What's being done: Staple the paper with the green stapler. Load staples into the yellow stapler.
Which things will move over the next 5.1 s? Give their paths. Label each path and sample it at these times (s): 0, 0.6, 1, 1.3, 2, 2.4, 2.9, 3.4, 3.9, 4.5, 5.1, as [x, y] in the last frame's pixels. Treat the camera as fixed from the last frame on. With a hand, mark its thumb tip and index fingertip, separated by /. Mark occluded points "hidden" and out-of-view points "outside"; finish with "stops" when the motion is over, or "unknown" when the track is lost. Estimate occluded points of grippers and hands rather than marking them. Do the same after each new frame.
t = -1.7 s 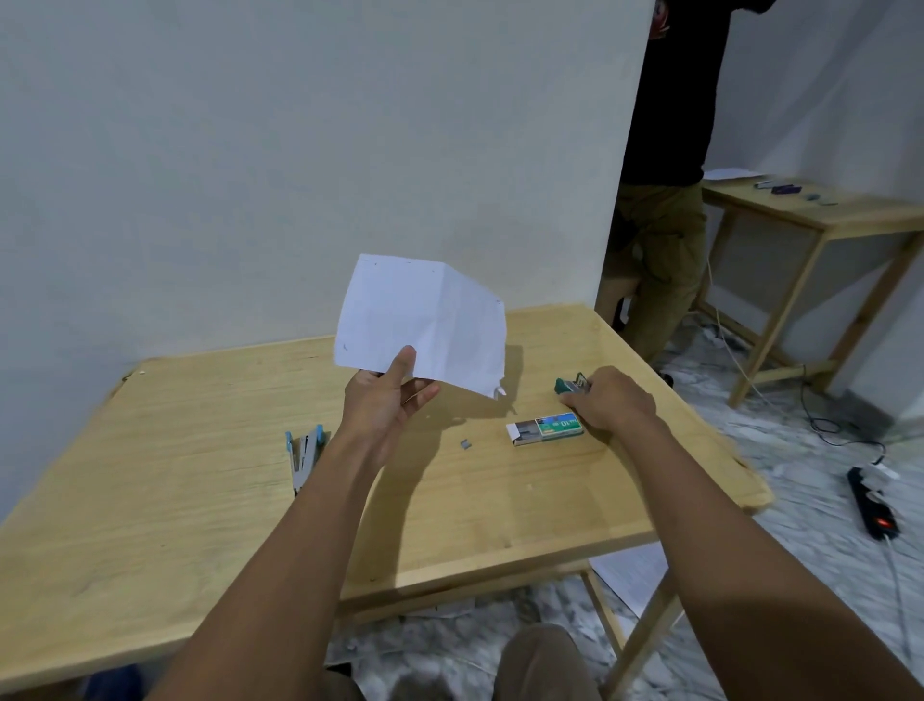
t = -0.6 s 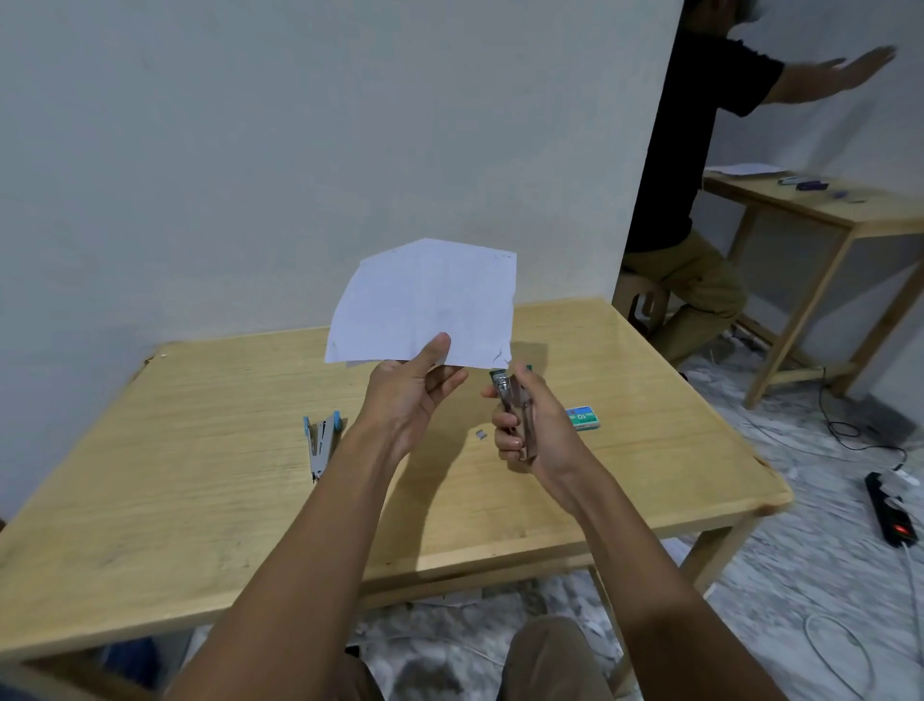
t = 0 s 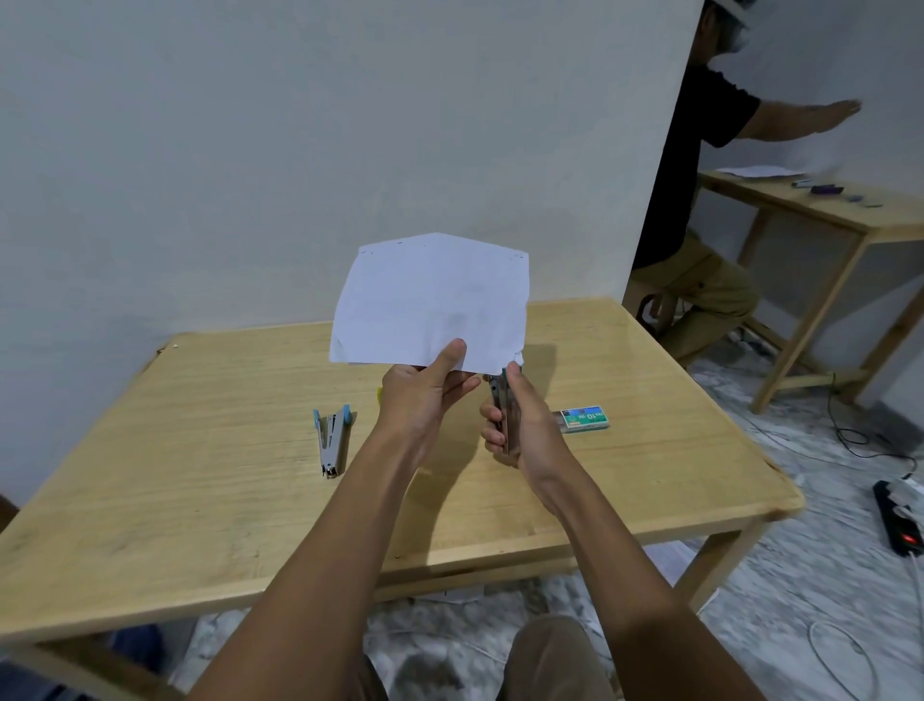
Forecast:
white paper sheets: [433, 301] [428, 300] [427, 303] [427, 301] [421, 306] [453, 333] [506, 357] [497, 337] stops
green stapler: [507, 409] [500, 407] [503, 410] [502, 407] [533, 402] [560, 351] [576, 339] [582, 335] [449, 331] [376, 326] [384, 337]
left hand: [466, 346]/[464, 369] [463, 346]/[443, 378] [462, 352]/[458, 388] [463, 350]/[465, 376] [450, 343]/[444, 363] [464, 354]/[465, 357] [488, 348]/[465, 355] [524, 355]/[500, 345] [356, 380]/[332, 371] [351, 378]/[332, 382] [348, 377]/[330, 383]
right hand: [505, 361]/[482, 382] [505, 355]/[483, 376] [492, 355]/[485, 374] [493, 354]/[482, 361] [525, 374]/[514, 395] [541, 343]/[553, 368] [561, 332]/[566, 355] [567, 329]/[573, 353] [451, 337]/[461, 349] [389, 338]/[386, 340] [404, 374]/[421, 391]

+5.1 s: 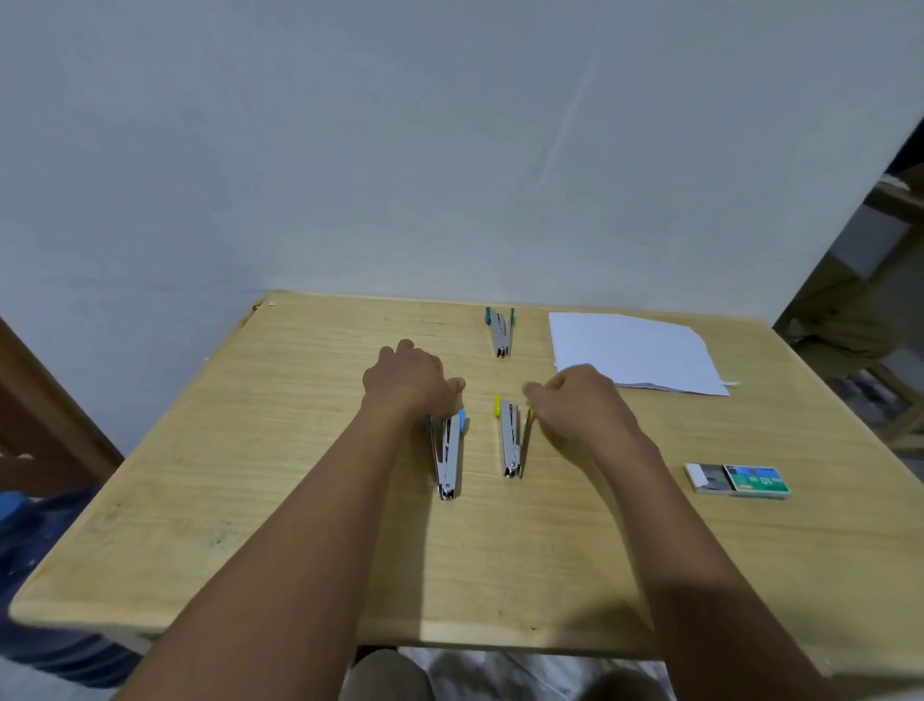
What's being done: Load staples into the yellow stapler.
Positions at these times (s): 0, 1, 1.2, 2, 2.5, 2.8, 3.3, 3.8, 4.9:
yellow stapler: [513, 435] [560, 432] [579, 452] [548, 430] [514, 499] [525, 511] [544, 518] [496, 468] [552, 464]
left hand: [460, 374]/[433, 375] [552, 443]/[551, 438] [563, 448]/[555, 434] [523, 440]/[521, 424] [511, 422]/[525, 435] [533, 438]/[557, 451] [533, 439]/[556, 461] [460, 400]/[488, 409] [507, 447]/[552, 473]
right hand: [530, 385]/[549, 409] [580, 406]/[569, 446] [627, 401]/[595, 438] [629, 429]/[619, 436] [582, 427]/[567, 427] [542, 410]/[531, 400] [546, 416]/[555, 413] [550, 466]/[557, 455] [611, 418]/[609, 416]

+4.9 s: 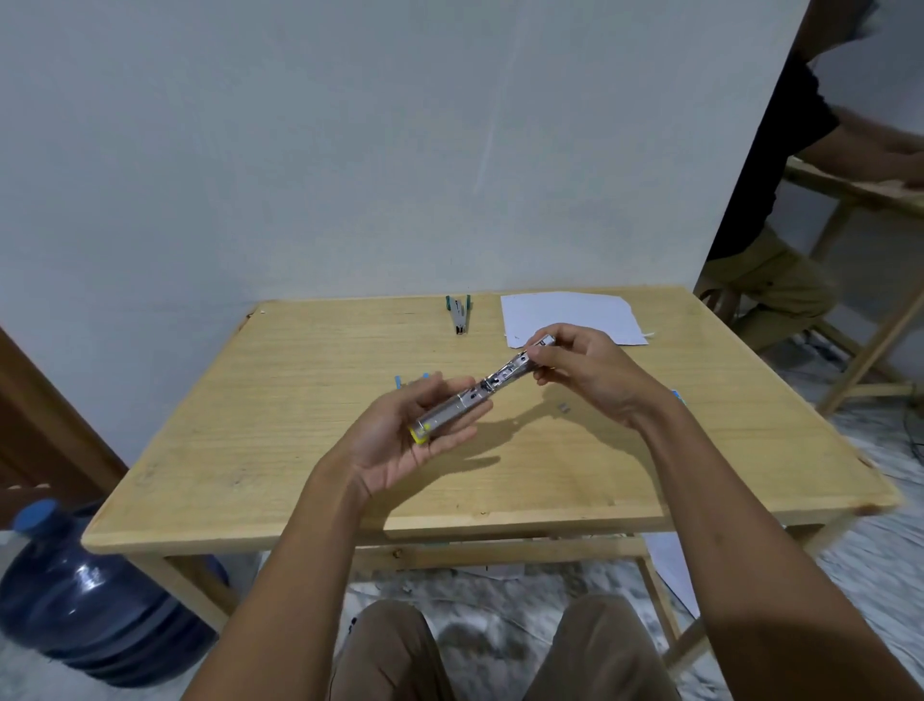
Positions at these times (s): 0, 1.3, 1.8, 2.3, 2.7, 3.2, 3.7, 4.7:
yellow stapler: [484, 389] [484, 419] [478, 420] [473, 423] [476, 429] [468, 436] [460, 435] [488, 386]
left hand: [447, 376]/[482, 392] [496, 372]/[507, 398] [476, 364]/[486, 396] [472, 368]/[486, 395] [474, 381]/[490, 397] [481, 380]/[498, 395] [474, 382]/[484, 415] [500, 378]/[478, 391]
right hand: [528, 353]/[526, 351] [505, 363]/[504, 339] [492, 375]/[488, 374] [483, 378]/[484, 372] [486, 394]/[487, 393] [486, 388]/[481, 391] [481, 405]/[481, 405] [512, 391]/[494, 381]

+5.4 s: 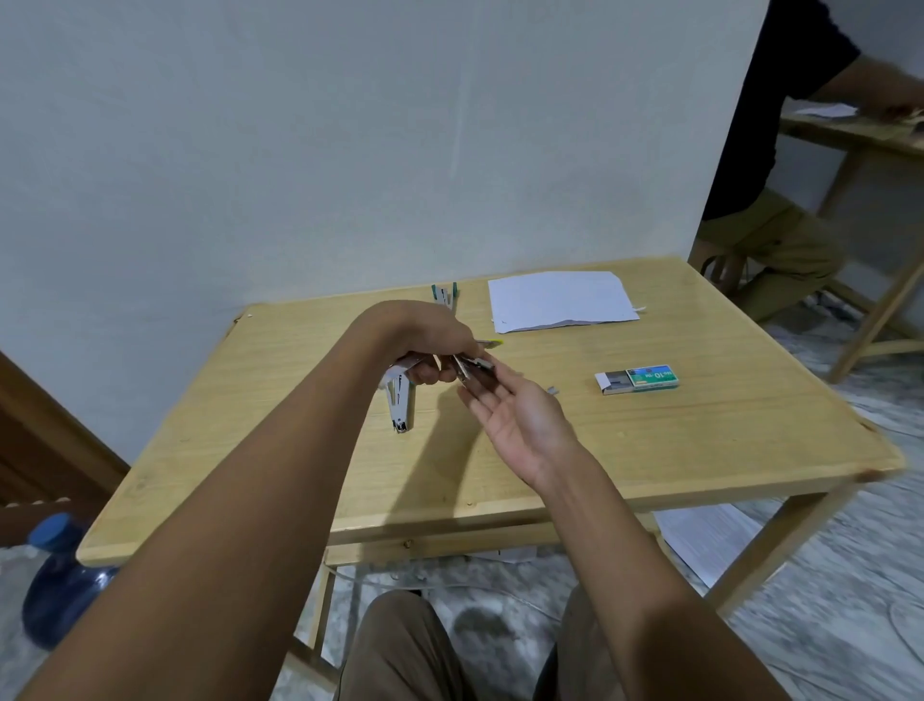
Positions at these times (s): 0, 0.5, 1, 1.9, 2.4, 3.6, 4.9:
yellow stapler: [462, 361] [443, 378] [452, 371] [467, 364] [466, 362] [490, 404] [504, 409]
left hand: [474, 352]/[464, 371] [470, 361]/[470, 369] [464, 358]/[474, 358] [445, 339]/[445, 353] [447, 344]/[455, 356] [506, 375]/[508, 385] [520, 377]/[525, 388]
right hand: [492, 368]/[470, 354] [519, 340]/[507, 337] [475, 364]/[495, 331] [502, 366]/[489, 364] [495, 377]/[488, 365] [629, 365]/[621, 365] [618, 351]/[621, 356]

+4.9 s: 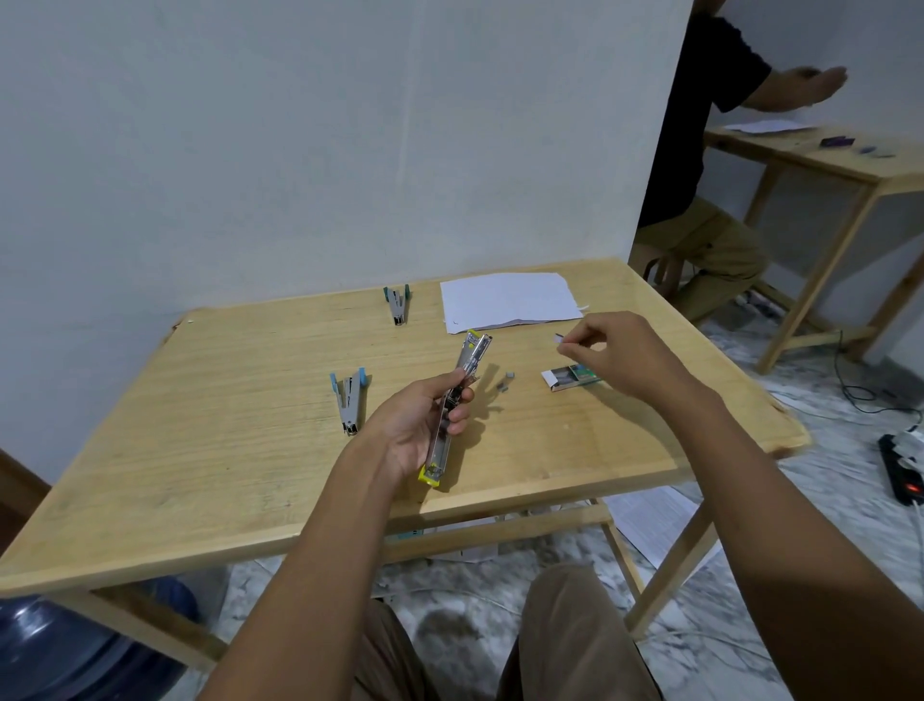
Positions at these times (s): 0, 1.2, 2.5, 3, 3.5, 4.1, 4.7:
yellow stapler: [453, 406] [446, 414] [442, 429] [439, 429] [441, 430] [439, 427] [435, 423]
strip of staples: [560, 338] [494, 353] [466, 387] [466, 383] [464, 386] [454, 391] [452, 384]
left hand: [468, 375]/[473, 385] [462, 382]/[469, 390] [463, 399]/[473, 405] [461, 399]/[471, 407] [463, 400]/[472, 407] [452, 394]/[466, 404] [447, 389]/[460, 400]
right hand: [561, 347]/[564, 352] [492, 355]/[479, 343] [476, 392]/[464, 385] [485, 390]/[470, 377] [472, 389]/[464, 380] [459, 400]/[452, 390] [461, 390]/[450, 377]

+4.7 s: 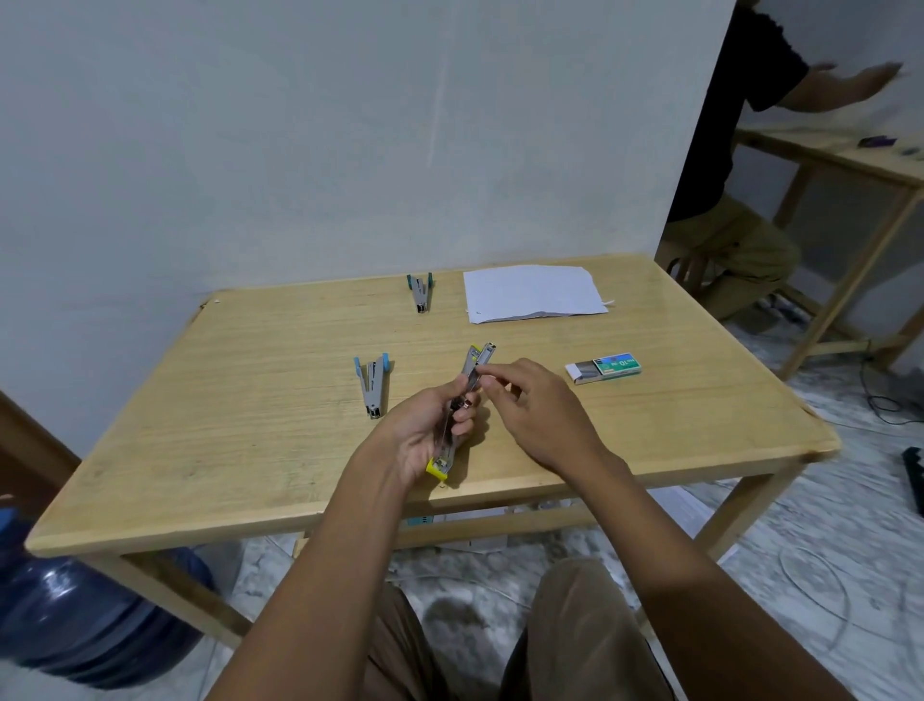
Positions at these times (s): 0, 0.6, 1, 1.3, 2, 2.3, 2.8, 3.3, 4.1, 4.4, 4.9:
yellow stapler: [458, 411] [458, 405] [454, 404] [456, 409] [457, 415] [456, 414] [454, 415] [455, 411] [464, 373] [482, 375] [488, 373]
left hand: [471, 377]/[484, 388] [468, 373]/[485, 384] [462, 370]/[474, 386] [464, 376]/[481, 383] [466, 381]/[482, 388] [466, 380]/[483, 387] [466, 382]/[482, 387] [464, 378]/[479, 384] [451, 370]/[471, 374] [471, 383]/[494, 396] [492, 376]/[515, 393]
right hand: [486, 379]/[475, 366] [480, 381]/[476, 378] [476, 385]/[473, 381] [481, 372]/[474, 374] [480, 372]/[470, 383] [482, 372]/[472, 386] [486, 362]/[480, 369] [483, 357]/[485, 354] [496, 352]/[492, 335] [502, 332]/[487, 339] [496, 314]/[465, 357]

